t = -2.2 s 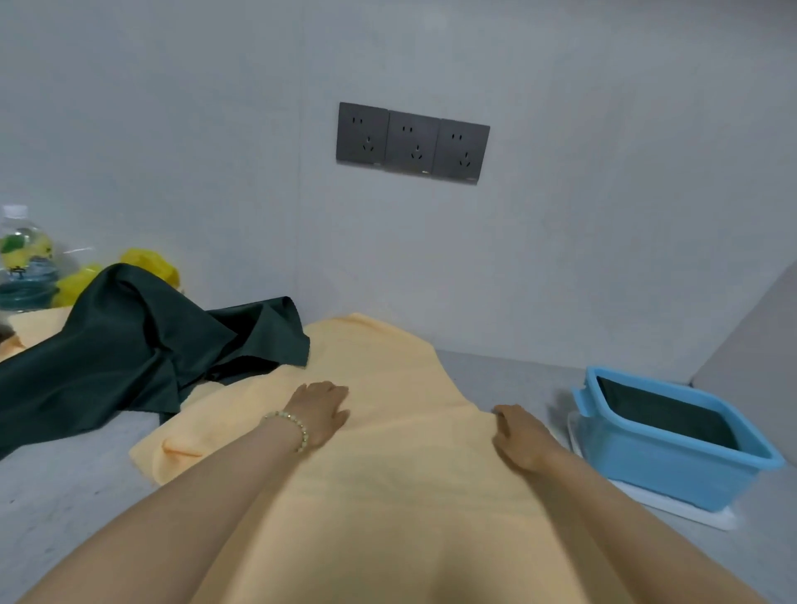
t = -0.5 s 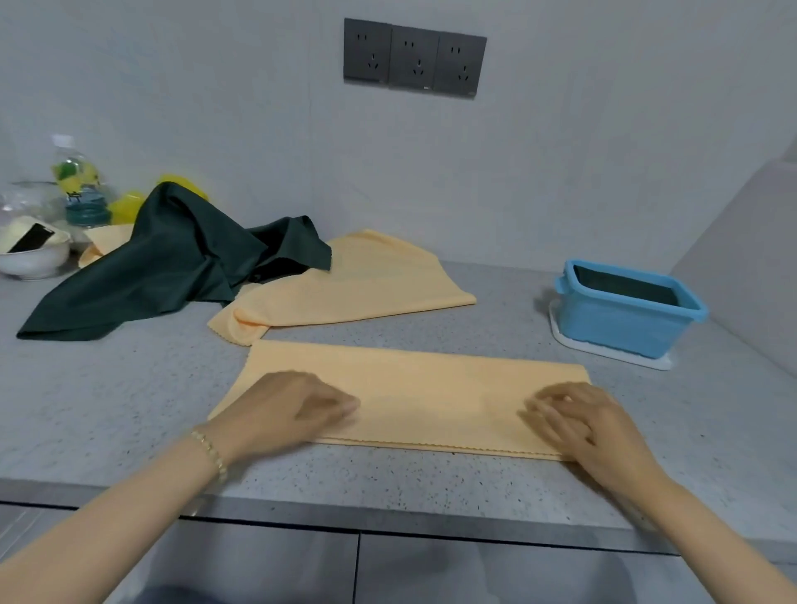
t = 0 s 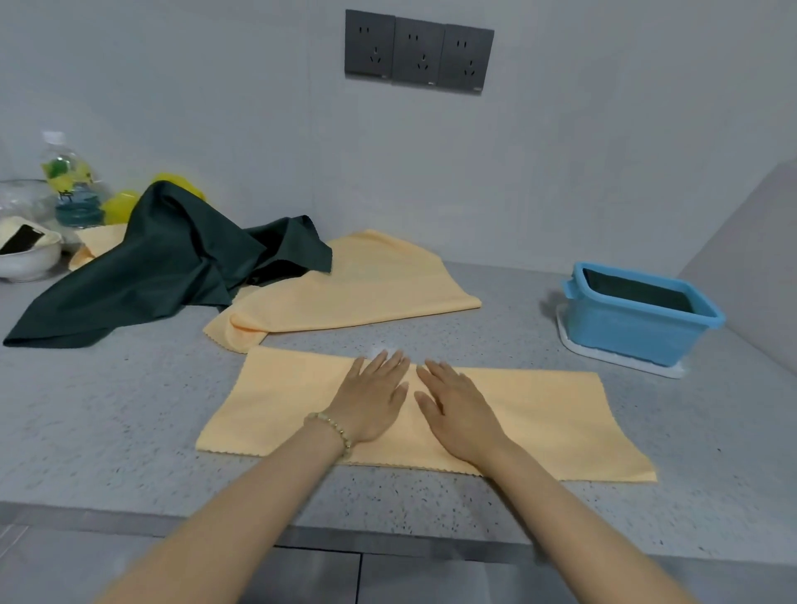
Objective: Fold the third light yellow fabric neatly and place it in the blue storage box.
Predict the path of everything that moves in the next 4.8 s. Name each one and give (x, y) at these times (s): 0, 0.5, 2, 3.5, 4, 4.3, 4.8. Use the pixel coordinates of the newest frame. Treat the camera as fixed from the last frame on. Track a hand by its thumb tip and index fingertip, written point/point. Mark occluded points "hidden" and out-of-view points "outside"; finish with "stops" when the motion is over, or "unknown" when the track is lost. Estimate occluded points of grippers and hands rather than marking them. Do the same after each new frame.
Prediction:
light yellow fabric: (417, 417) (423, 417) (439, 378) (445, 391) (436, 385) (424, 347) (420, 345)
left hand: (405, 381)/(407, 353) (341, 374)/(344, 345) (389, 333)/(384, 338) (398, 411)/(427, 377) (396, 419)/(415, 414) (384, 365)/(368, 399) (381, 351)/(365, 365)
right hand: (419, 391)/(419, 363) (501, 401)/(505, 373) (471, 359)/(463, 349) (514, 414)/(482, 400) (507, 420)/(476, 422) (469, 367)/(492, 386) (472, 354)/(484, 359)

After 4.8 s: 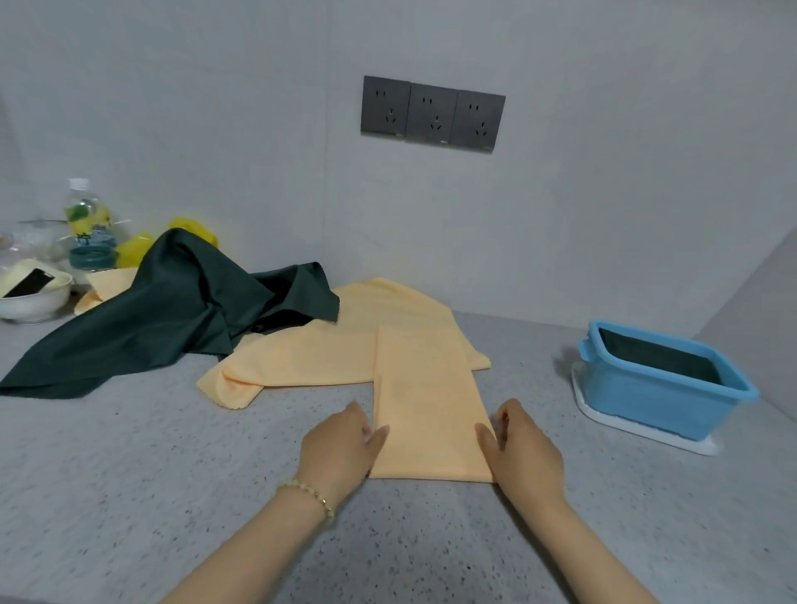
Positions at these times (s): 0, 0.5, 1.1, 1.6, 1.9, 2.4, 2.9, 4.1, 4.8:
light yellow fabric: (426, 408) (424, 401) (433, 453) (434, 460) (435, 457) (440, 457) (443, 411) (426, 427) (445, 454)
left hand: (385, 415)/(367, 429) (421, 432)/(404, 392) (413, 581)/(401, 442) (383, 556)/(402, 456) (385, 549)/(413, 464) (383, 469)/(428, 436) (403, 408)/(374, 438) (407, 394)/(416, 361) (440, 453)/(414, 399)
right hand: (482, 420)/(495, 426) (438, 433)/(437, 400) (470, 566)/(473, 456) (495, 558)/(476, 465) (472, 489)/(477, 487) (487, 494)/(465, 452) (479, 427)/(492, 449) (448, 400)/(436, 380) (468, 441)/(481, 407)

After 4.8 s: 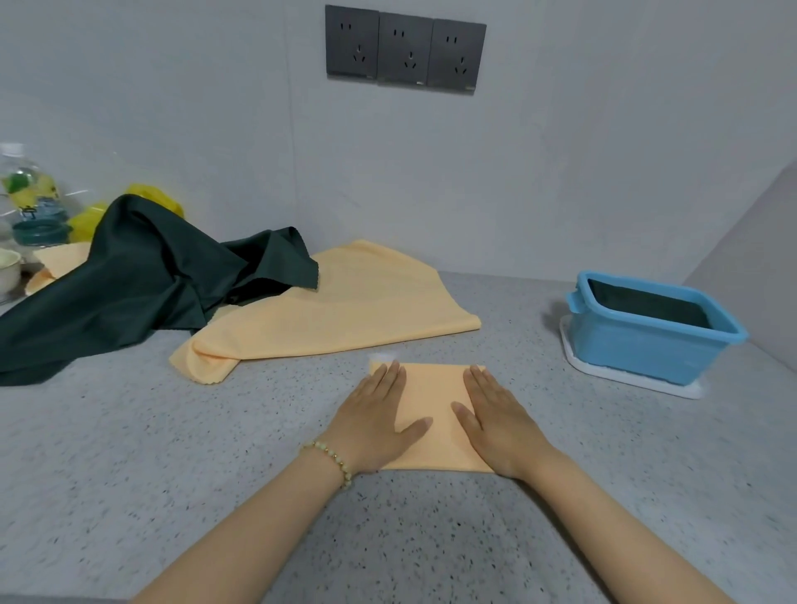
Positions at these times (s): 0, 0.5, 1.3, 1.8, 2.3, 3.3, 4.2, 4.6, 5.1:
light yellow fabric: (433, 415) (439, 434) (436, 420) (434, 395) (417, 394) (428, 399) (461, 349) (625, 262) (640, 296)
left hand: (428, 415)/(400, 362) (426, 456)/(440, 424) (376, 447)/(387, 414) (384, 395)/(372, 417) (375, 397)/(357, 420) (395, 388)/(390, 354) (431, 326)/(399, 314) (592, 265)/(570, 266) (615, 288)/(593, 260)
right hand: (457, 401)/(468, 366) (487, 447)/(451, 431) (497, 448)/(494, 438) (481, 399)/(507, 431) (409, 386)/(409, 355) (458, 391)/(456, 361) (493, 333)/(503, 304) (685, 258)/(702, 238) (704, 293)/(696, 277)

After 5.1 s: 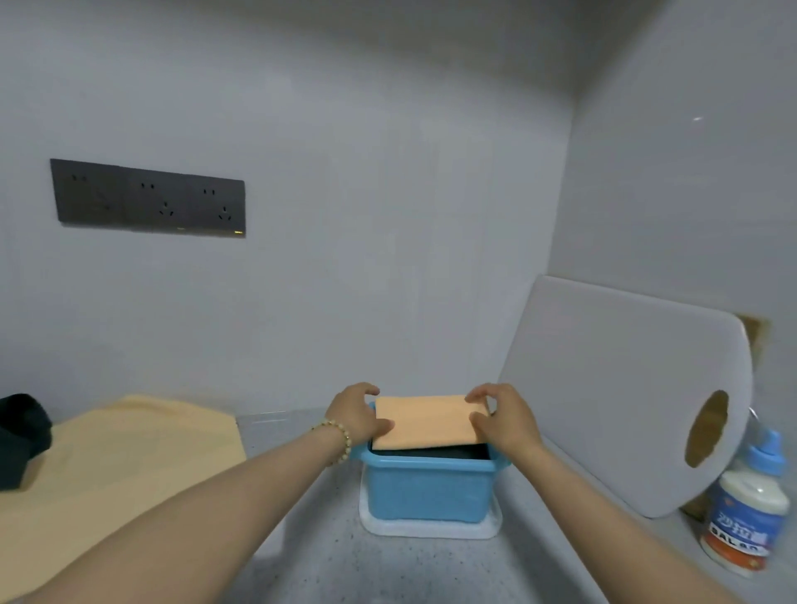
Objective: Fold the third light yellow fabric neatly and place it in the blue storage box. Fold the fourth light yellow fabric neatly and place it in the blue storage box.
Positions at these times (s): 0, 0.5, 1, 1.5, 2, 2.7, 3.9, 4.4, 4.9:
light yellow fabric: (106, 473) (106, 473) (106, 473) (106, 473) (107, 514) (155, 555) outside outside outside
left hand: (395, 422)/(377, 391) (405, 423)/(396, 426) (420, 428)/(411, 409) (146, 522)/(130, 468) outside/(43, 551) outside/(1, 511) outside/(35, 590) outside outside
right hand: (476, 413)/(467, 396) (447, 431)/(448, 431) (448, 427)/(455, 418) (242, 491)/(245, 456) (100, 539)/(130, 545) (96, 572)/(122, 525) outside/(131, 572) outside (278, 599)/outside

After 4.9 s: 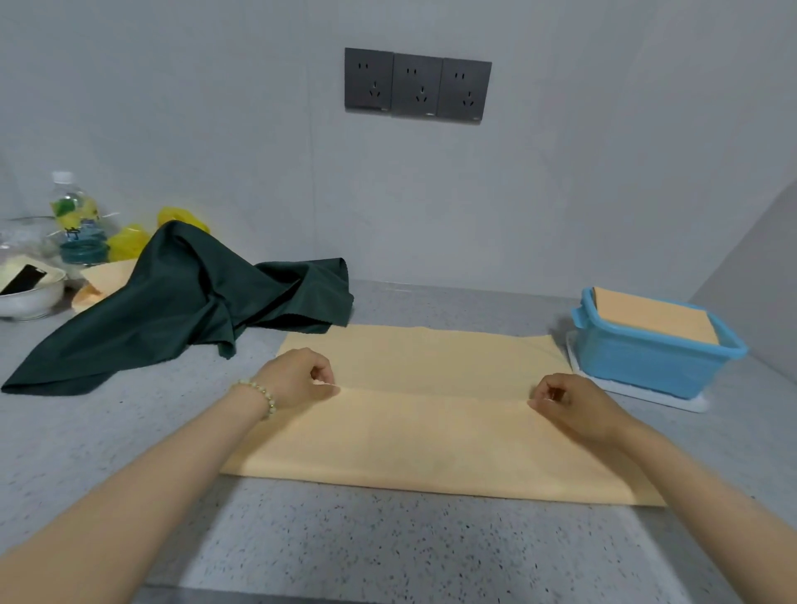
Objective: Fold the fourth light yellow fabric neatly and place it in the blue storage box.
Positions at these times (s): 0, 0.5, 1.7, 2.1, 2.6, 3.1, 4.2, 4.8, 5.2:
light yellow fabric: (430, 413) (428, 407) (432, 404) (433, 400) (426, 412) (429, 438) (441, 447) (434, 434) (435, 437)
left hand: (338, 390)/(328, 393) (337, 382)/(329, 383) (420, 426)/(413, 389) (378, 414)/(367, 379) (371, 425)/(361, 390) (415, 356)/(409, 327) (409, 462)/(402, 456) (421, 503)/(439, 469) (421, 495)/(443, 470)
right hand: (530, 402)/(537, 410) (525, 390)/(535, 398) (464, 426)/(469, 394) (535, 427)/(547, 399) (561, 446)/(587, 417) (483, 353)/(491, 318) (569, 451)/(557, 432) (562, 520)/(553, 501) (481, 516)/(470, 491)

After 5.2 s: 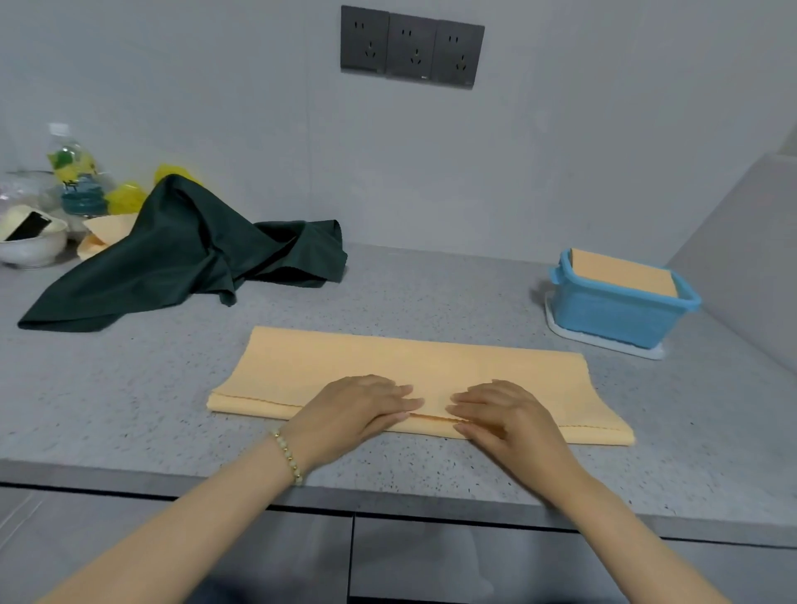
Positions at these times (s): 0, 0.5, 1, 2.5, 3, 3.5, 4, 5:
light yellow fabric: (421, 385) (422, 387) (419, 392) (414, 391) (413, 367) (447, 369) (446, 371) (440, 323)
left hand: (406, 413)/(426, 396) (425, 401)/(428, 393) (407, 371)/(406, 341) (397, 384)/(410, 360) (380, 341)/(387, 324) (394, 355)/(410, 330) (361, 407)/(408, 384) (399, 333)/(393, 347)
right hand: (457, 431)/(449, 412) (452, 448)/(447, 439) (438, 358)/(425, 344) (435, 396)/(424, 381) (460, 351)/(457, 351) (509, 348)/(497, 336) (504, 419)/(478, 391) (487, 344)/(495, 358)

